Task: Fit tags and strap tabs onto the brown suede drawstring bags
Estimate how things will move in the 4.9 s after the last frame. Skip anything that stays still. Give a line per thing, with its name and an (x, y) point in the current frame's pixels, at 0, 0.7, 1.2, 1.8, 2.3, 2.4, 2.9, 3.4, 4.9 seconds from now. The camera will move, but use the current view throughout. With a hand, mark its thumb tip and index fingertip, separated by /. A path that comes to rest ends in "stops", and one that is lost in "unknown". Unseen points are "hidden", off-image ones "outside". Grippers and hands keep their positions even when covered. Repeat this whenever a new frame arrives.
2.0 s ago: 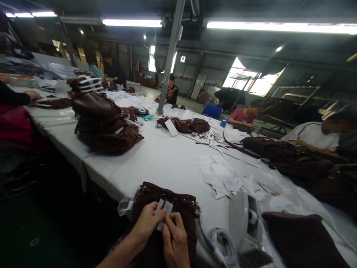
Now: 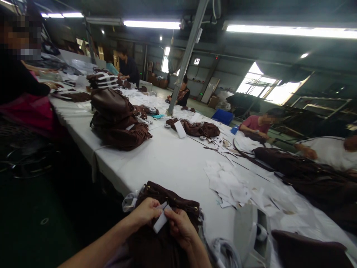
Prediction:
left hand: (166, 211)/(161, 213) (167, 211)/(167, 207) (162, 211)/(165, 204) (165, 210)/(164, 205) (164, 207)/(165, 205) (164, 208)/(164, 205) (164, 219)/(169, 213) (162, 228)/(169, 216) (167, 214)/(163, 222)
right hand: (165, 208)/(168, 215) (167, 205)/(170, 211) (167, 205)/(168, 213) (167, 206)/(170, 215) (168, 207)/(169, 219) (167, 206)/(167, 217) (166, 208)/(168, 221) (168, 206)/(167, 219) (168, 209)/(168, 225)

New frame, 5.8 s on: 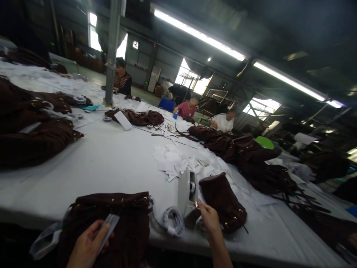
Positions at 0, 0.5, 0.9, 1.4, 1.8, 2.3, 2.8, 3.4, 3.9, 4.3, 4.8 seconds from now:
white paper wrap tag: (109, 228) (109, 228) (110, 228) (107, 223) (104, 222) (106, 223) (107, 223) stops
left hand: (112, 223)/(110, 227) (112, 224)/(110, 227) (113, 223)/(110, 227) (112, 217)/(112, 225) (110, 218)/(112, 222) (110, 219)/(110, 227) (111, 220)/(112, 224) (110, 219)/(112, 223) (110, 213)/(111, 221) stops
right hand: (198, 199)/(195, 206) (202, 215)/(201, 217) (196, 220)/(193, 224) (142, 227)/(141, 230) (109, 216)/(108, 225) (107, 212)/(114, 224) (111, 209)/(116, 223) (113, 211)/(120, 224) (114, 211)/(117, 225) (114, 214)/(115, 221) (112, 212)/(115, 217)

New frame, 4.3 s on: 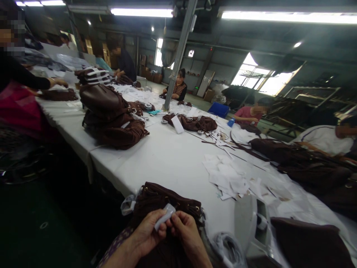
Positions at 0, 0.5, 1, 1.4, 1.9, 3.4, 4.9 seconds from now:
left hand: (167, 210)/(168, 214) (168, 208)/(167, 216) (170, 211)/(166, 220) (167, 217)/(164, 210) (162, 214)/(164, 212) (158, 213)/(157, 207) (163, 214)/(162, 219)
right hand: (172, 214)/(171, 221) (170, 211)/(170, 216) (168, 210)/(165, 215) (168, 205)/(168, 215) (169, 205)/(168, 215) (163, 211)/(163, 215) (165, 209)/(166, 217)

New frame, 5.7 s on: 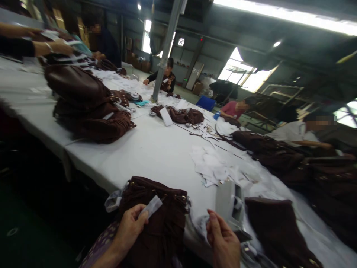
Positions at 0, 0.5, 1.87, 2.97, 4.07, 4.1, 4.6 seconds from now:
right hand: (210, 215)/(207, 210) (246, 224)/(239, 226) (181, 236)/(179, 238) (146, 208)/(151, 223) (152, 212)/(153, 224) (152, 212)/(153, 223) (162, 212)/(159, 216)

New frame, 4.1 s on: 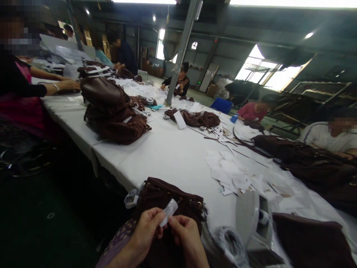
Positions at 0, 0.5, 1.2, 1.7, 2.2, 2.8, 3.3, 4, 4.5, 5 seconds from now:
brown suede drawstring bag: (168, 219) (168, 219) (168, 219) (168, 219) (168, 219) (168, 219) (168, 219) (175, 220) (172, 206) (172, 198)
white paper wrap tag: (168, 212) (169, 210) (173, 213) (176, 213) (173, 225) (173, 225) (173, 225) (173, 225) (169, 210) (165, 196)
large coiled white-wrapped strap: (230, 245) (230, 245) (230, 245) (230, 245) (224, 223) (219, 202) (175, 195) (180, 199) (184, 196) (190, 174)
small coiled white-wrapped handle: (132, 198) (132, 198) (132, 198) (132, 198) (133, 198) (127, 187) (129, 172) (164, 199) (158, 184) (158, 164)
left hand: (167, 211)/(166, 218) (167, 208)/(166, 215) (168, 211)/(162, 205) (169, 213)/(165, 215) (135, 203)/(142, 210) (131, 193)/(131, 191) (137, 177)/(132, 172) (165, 220)/(168, 194) (156, 202)/(159, 177) (164, 168)/(162, 160)
right hand: (170, 216)/(170, 227) (180, 217)/(175, 221) (173, 218)/(164, 217) (176, 221)/(167, 222) unknown

